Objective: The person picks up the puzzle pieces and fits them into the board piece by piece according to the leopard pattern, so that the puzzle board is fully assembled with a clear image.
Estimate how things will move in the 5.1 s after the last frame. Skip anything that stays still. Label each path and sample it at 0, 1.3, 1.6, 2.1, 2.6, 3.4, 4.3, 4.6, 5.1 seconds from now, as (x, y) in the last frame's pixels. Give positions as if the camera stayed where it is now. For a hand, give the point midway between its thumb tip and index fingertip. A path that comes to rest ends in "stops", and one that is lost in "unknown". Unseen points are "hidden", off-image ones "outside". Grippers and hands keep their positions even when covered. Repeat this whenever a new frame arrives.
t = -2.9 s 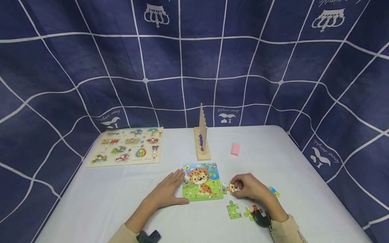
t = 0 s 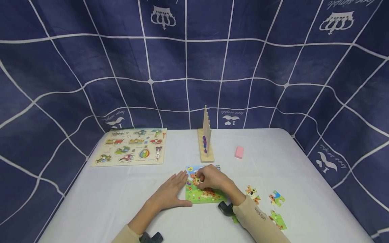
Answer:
right hand: (195, 186) (195, 186) (195, 186) (198, 187) (210, 189) (241, 191) (251, 193) stops

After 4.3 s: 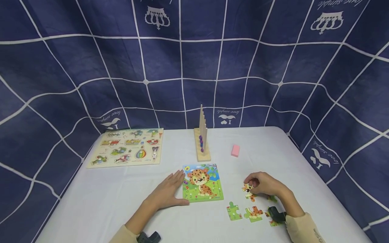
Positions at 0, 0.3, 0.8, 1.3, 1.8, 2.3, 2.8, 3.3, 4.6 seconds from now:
leopard face center puzzle piece: (249, 191) (249, 191) (249, 191) (249, 192) (250, 193) (251, 192) (250, 192) (245, 187) (206, 181)
right hand: (247, 191) (248, 191) (248, 191) (250, 196) (251, 196) (251, 196) (252, 196) (247, 190) (209, 183)

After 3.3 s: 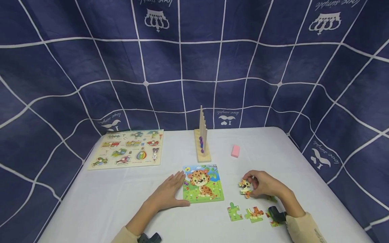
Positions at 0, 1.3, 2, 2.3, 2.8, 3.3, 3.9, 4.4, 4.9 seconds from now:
leopard face center puzzle piece: (246, 188) (206, 181) (202, 181) stops
right hand: (247, 191) (210, 184) (201, 183) stops

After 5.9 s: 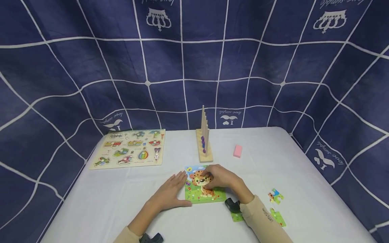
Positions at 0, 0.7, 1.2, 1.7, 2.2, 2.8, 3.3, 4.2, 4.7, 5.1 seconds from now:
blue and green edge puzzle piece: (276, 196) (276, 196) (276, 196) (276, 196) (276, 196) (278, 199) (279, 199) (279, 200) (279, 199) (268, 193)
right hand: (201, 185) (215, 191) (231, 194) (249, 196) (269, 199) (279, 202) (282, 203) (280, 206) (280, 204) (269, 197)

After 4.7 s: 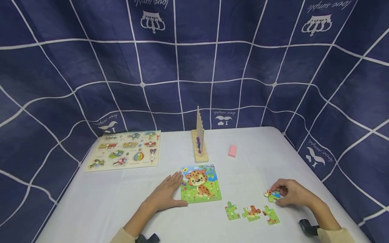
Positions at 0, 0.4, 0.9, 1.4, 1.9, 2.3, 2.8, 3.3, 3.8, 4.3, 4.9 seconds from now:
blue and green edge puzzle piece: (272, 196) (262, 190) (245, 183) (229, 179) (214, 178) (211, 179) stops
right hand: (274, 201) (263, 194) (246, 188) (229, 183) (215, 181) (210, 183) (208, 185) (206, 185) (208, 184) stops

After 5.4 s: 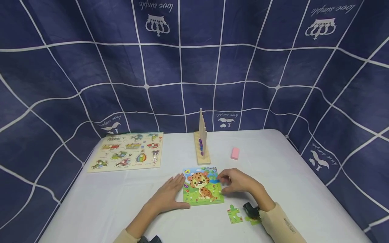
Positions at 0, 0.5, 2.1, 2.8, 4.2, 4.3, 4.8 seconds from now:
green grass corner puzzle piece: (235, 215) (235, 215) (234, 215) (234, 214) (211, 195) (207, 195) (194, 195)
right hand: (219, 189) (225, 198) (235, 219) (234, 218) (209, 198) (206, 197) (194, 198)

